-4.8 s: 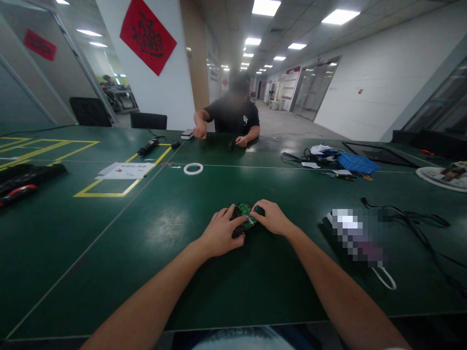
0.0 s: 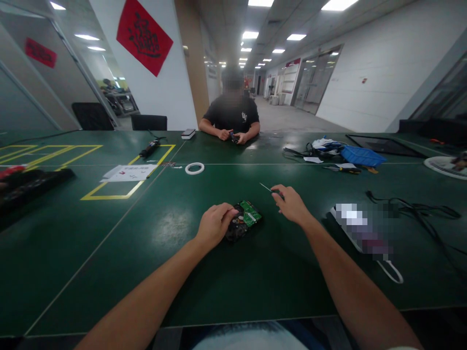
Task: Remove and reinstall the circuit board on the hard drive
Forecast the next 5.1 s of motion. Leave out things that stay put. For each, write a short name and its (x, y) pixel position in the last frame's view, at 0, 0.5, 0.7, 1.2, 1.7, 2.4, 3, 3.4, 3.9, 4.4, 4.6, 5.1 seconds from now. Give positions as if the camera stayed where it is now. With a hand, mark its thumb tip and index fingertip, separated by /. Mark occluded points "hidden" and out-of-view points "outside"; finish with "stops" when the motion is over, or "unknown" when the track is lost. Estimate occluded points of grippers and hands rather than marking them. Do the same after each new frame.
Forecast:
screwdriver with dark green handle: (276, 193) (273, 192) (272, 194) (270, 194) (269, 194) (266, 183) (267, 188) stops
left hand: (235, 209)/(235, 213) (248, 230)/(246, 213) (248, 240)/(250, 212) (247, 237)/(248, 214) (246, 235)/(247, 215) (247, 229)/(250, 210) stops
right hand: (273, 195)/(272, 191) (267, 190)/(271, 184) (264, 192)/(268, 185) (262, 193)/(266, 186) (262, 194)/(266, 185) (264, 187)/(266, 171) (265, 190)/(268, 178) (263, 190)/(271, 178) stops

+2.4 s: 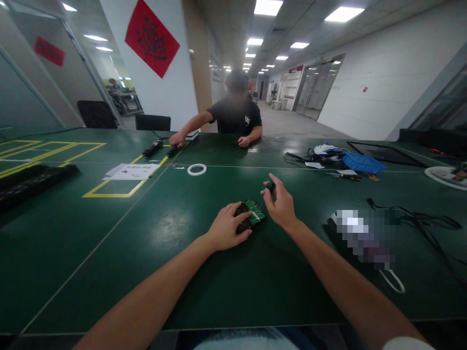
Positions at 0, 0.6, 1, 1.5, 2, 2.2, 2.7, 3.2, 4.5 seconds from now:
right hand: (267, 191)/(270, 175) (268, 194)/(271, 183) (266, 194)/(275, 183) (268, 194)/(275, 182) (269, 194)/(274, 185) (269, 193)/(274, 185) (269, 193)/(275, 185) (271, 192)/(276, 186) (269, 193)/(271, 182)

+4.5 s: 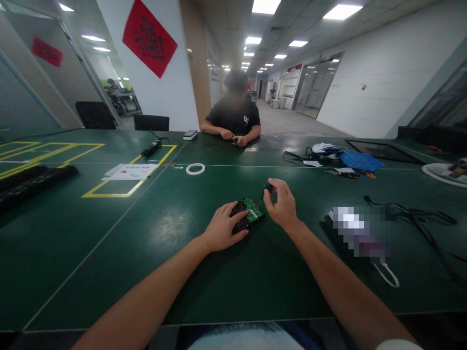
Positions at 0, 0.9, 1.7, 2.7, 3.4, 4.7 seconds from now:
black hard drive: (244, 216) (244, 216) (244, 215) (245, 216) (246, 203) (326, 180)
green circuit board: (252, 211) (253, 211) (254, 211) (254, 210) (250, 199) (323, 170)
screwdriver with dark green handle: (268, 190) (270, 190) (271, 194) (276, 194) (269, 225) (258, 228)
left hand: (245, 232)/(248, 212) (245, 231)/(248, 211) (246, 232)/(249, 211) (245, 232)/(248, 211) (250, 214)/(240, 191) (264, 240)/(263, 223)
right hand: (266, 191)/(267, 180) (266, 190)/(270, 180) (266, 193)/(268, 179) (270, 189)/(272, 186) (269, 225)/(271, 219) (336, 170)/(316, 175)

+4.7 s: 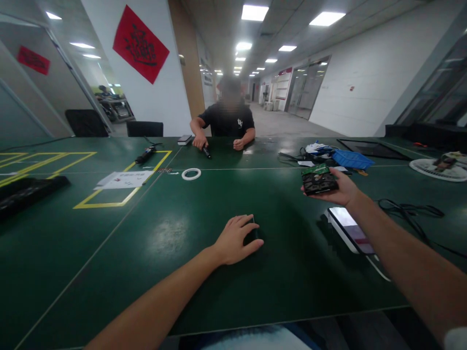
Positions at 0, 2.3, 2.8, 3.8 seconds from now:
black hard drive: (320, 181) (341, 183) (289, 198) (242, 214)
green circuit board: (316, 171) (311, 188) stops
screwdriver with dark green handle: (255, 231) (254, 233) (240, 218) (252, 216)
left hand: (262, 243)/(260, 226) (265, 243)/(262, 225) (249, 229)/(245, 219) (251, 231)/(248, 201)
right hand: (328, 170)/(310, 176) (330, 170)/(332, 177) (293, 190)/(292, 191) (244, 224)/(237, 216)

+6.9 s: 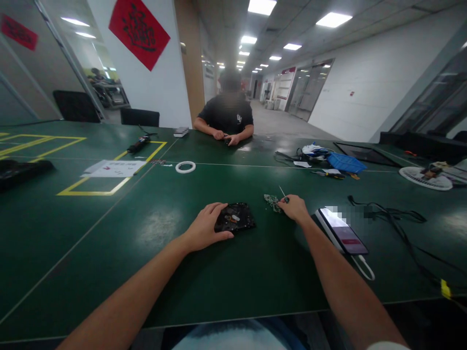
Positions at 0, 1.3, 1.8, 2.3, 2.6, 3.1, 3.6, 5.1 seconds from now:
black hard drive: (234, 218) (225, 206) (224, 204) (224, 201) (224, 202) (225, 202) (226, 200) (228, 208)
green circuit board: (272, 202) (265, 191) (221, 208) (221, 206) (226, 208) (229, 208) (234, 208) (236, 216)
screwdriver with dark green handle: (285, 198) (285, 192) (231, 222) (228, 221) (260, 204) (278, 201) (278, 196) (256, 204)
left hand: (231, 234)/(229, 203) (204, 206)/(205, 192) (208, 204)/(213, 197) (210, 214)/(223, 207) (216, 216)/(227, 206) (227, 223)/(230, 212) (231, 217)/(234, 214) (232, 228)/(236, 222)
right hand: (279, 202)/(282, 203) (274, 194)/(274, 188) (235, 217)/(227, 213) (236, 217)/(225, 213) (256, 201)/(254, 201) (274, 205)/(272, 203) (274, 199)/(273, 200) (245, 210)/(246, 211)

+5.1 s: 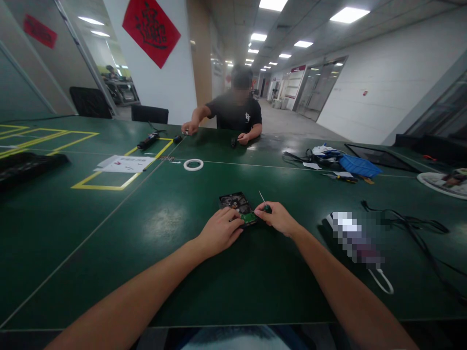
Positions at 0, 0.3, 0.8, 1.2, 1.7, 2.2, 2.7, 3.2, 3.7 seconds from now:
black hard drive: (237, 209) (236, 209) (238, 209) (239, 210) (239, 210) (240, 216) stops
screwdriver with dark green handle: (266, 206) (263, 211) (263, 212) (272, 202) (280, 198) (282, 199) (283, 196) (275, 201) (275, 196)
left hand: (241, 230)/(245, 224) (241, 230)/(245, 225) (241, 230)/(246, 225) (241, 232)/(247, 223) (238, 222)/(241, 210) (233, 234)/(232, 200) (242, 239)/(239, 206) (241, 238)/(247, 227) (244, 236)/(247, 226)
right hand: (254, 212)/(255, 213) (255, 215)/(255, 215) (254, 215)/(254, 216) (271, 207)/(274, 196) (274, 197)/(279, 189) (273, 200)/(278, 183) (275, 199)/(288, 181) (268, 203)/(277, 185) (272, 200)/(277, 182)

